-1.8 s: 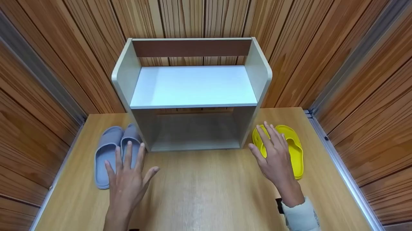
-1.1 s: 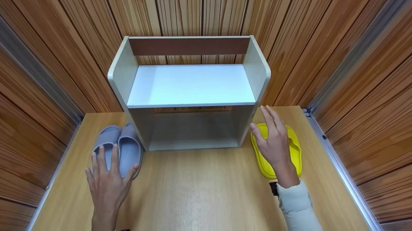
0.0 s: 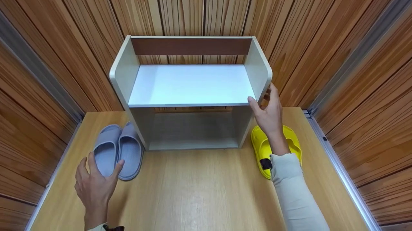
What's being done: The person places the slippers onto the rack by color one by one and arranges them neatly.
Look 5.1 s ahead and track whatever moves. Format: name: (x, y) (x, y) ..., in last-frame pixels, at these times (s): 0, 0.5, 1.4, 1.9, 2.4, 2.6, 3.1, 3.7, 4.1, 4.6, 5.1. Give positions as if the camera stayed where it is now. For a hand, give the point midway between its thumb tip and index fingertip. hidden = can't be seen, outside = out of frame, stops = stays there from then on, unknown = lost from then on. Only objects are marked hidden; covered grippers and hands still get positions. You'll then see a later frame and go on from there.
gray slipper: (106, 152) (106, 152) (106, 152) (106, 152) (106, 152) (106, 152) (109, 151) (107, 151) (101, 146) (95, 138) (88, 120)
left hand: (110, 158) (107, 154) (102, 147) (105, 149) (107, 146) (108, 145) (109, 148) (107, 150) (101, 145) (89, 138) (76, 124)

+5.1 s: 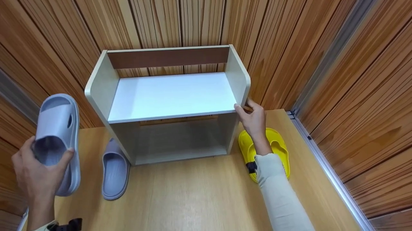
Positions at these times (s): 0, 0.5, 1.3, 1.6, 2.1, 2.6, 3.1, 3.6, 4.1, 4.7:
gray slipper: (57, 144) (55, 137) (89, 132) (112, 128) (131, 122) (137, 114) (148, 106) (156, 101) stops
left hand: (52, 146) (49, 138) (86, 135) (108, 129) (129, 117) (137, 108) (150, 97) (157, 91) (161, 87) (161, 86)

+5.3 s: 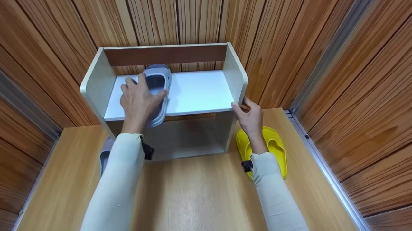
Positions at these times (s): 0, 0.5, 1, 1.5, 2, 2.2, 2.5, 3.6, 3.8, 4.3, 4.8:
gray slipper: (106, 157) (106, 157) (106, 157) (106, 157) (106, 157) (106, 157) (106, 157) (106, 157) (106, 157) (102, 164) (93, 156)
left hand: (158, 82) (158, 83) (147, 97) (119, 115) (109, 136) (111, 143) (114, 151) (118, 165) (117, 170) (114, 172) (107, 169)

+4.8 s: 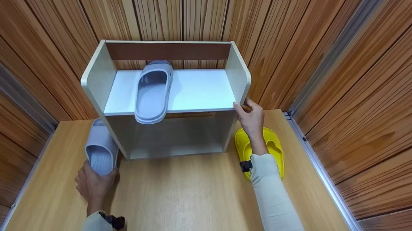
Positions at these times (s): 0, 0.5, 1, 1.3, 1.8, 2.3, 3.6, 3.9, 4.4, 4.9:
gray slipper: (101, 151) (89, 142) (79, 141) (84, 135) (93, 128) (109, 118) (167, 95) (172, 93) (182, 92) (187, 92)
left hand: (103, 165) (94, 160) (85, 161) (87, 156) (91, 150) (105, 144) (162, 110) (170, 104) (178, 100) (187, 99)

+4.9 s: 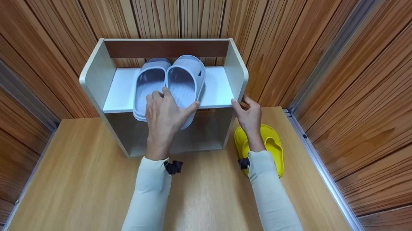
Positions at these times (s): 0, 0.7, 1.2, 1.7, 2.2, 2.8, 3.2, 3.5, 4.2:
left hand: (185, 95) (189, 94) (192, 96) (191, 96) (190, 90) (187, 83) (148, 86) (114, 91) (98, 97)
right hand: (239, 96) (240, 97) (240, 97) (239, 97) (238, 98) (245, 99) (250, 107) (262, 108) (282, 119)

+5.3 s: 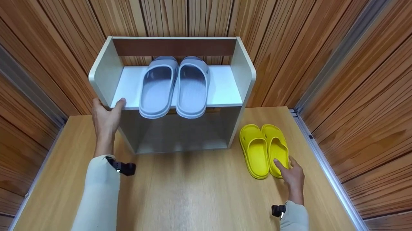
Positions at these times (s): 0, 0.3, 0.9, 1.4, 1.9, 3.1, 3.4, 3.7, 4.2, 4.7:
yellow slipper: (276, 150) (276, 150) (276, 149) (277, 149) (280, 148) (266, 146) (261, 148) (253, 148) (242, 149) (227, 149)
right hand: (287, 159) (286, 162) (285, 167) (290, 168) (296, 167) (293, 163) (290, 165) (285, 165) (272, 165) (256, 163)

